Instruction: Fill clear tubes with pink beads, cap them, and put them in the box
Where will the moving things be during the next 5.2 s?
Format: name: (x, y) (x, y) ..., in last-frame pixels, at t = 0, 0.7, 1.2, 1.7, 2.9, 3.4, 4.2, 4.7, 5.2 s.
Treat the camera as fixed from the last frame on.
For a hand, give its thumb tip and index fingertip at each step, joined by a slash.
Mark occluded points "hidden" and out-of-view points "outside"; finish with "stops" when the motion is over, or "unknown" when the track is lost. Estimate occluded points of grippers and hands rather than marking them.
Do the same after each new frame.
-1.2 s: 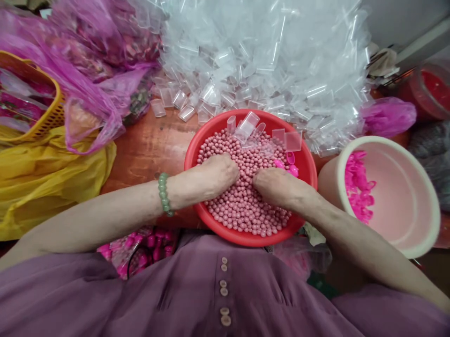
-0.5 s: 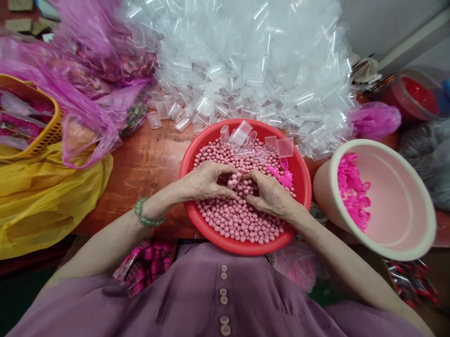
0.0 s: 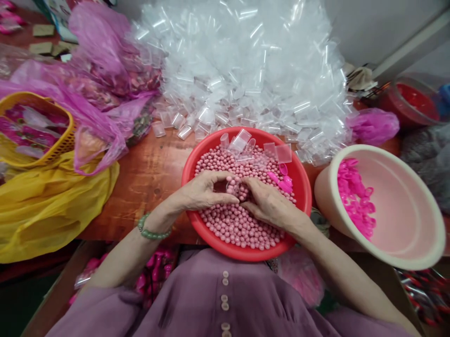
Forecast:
clear tube with pink beads: (234, 186) (222, 185) (221, 179) (219, 182) (217, 177) (216, 181) (219, 176) (217, 180) (221, 179)
bright pink cap: (274, 178) (274, 178) (274, 178) (276, 170) (235, 178) (224, 166) (226, 160) (217, 162) (227, 168)
left hand: (240, 199)/(237, 191) (236, 197)/(241, 185) (232, 179)/(226, 178) (237, 187)/(230, 185) (234, 186)/(234, 174) (232, 197)/(236, 186) (229, 191)/(235, 179) (222, 194)/(231, 187) (227, 183)/(228, 183)
right hand: (244, 201)/(239, 189) (238, 185)/(217, 182) (283, 172)/(278, 170) (271, 172)/(270, 166) (238, 180)/(228, 170) (226, 171)/(220, 154) (227, 164)/(226, 148) (219, 163)/(212, 153) (230, 168)/(221, 164)

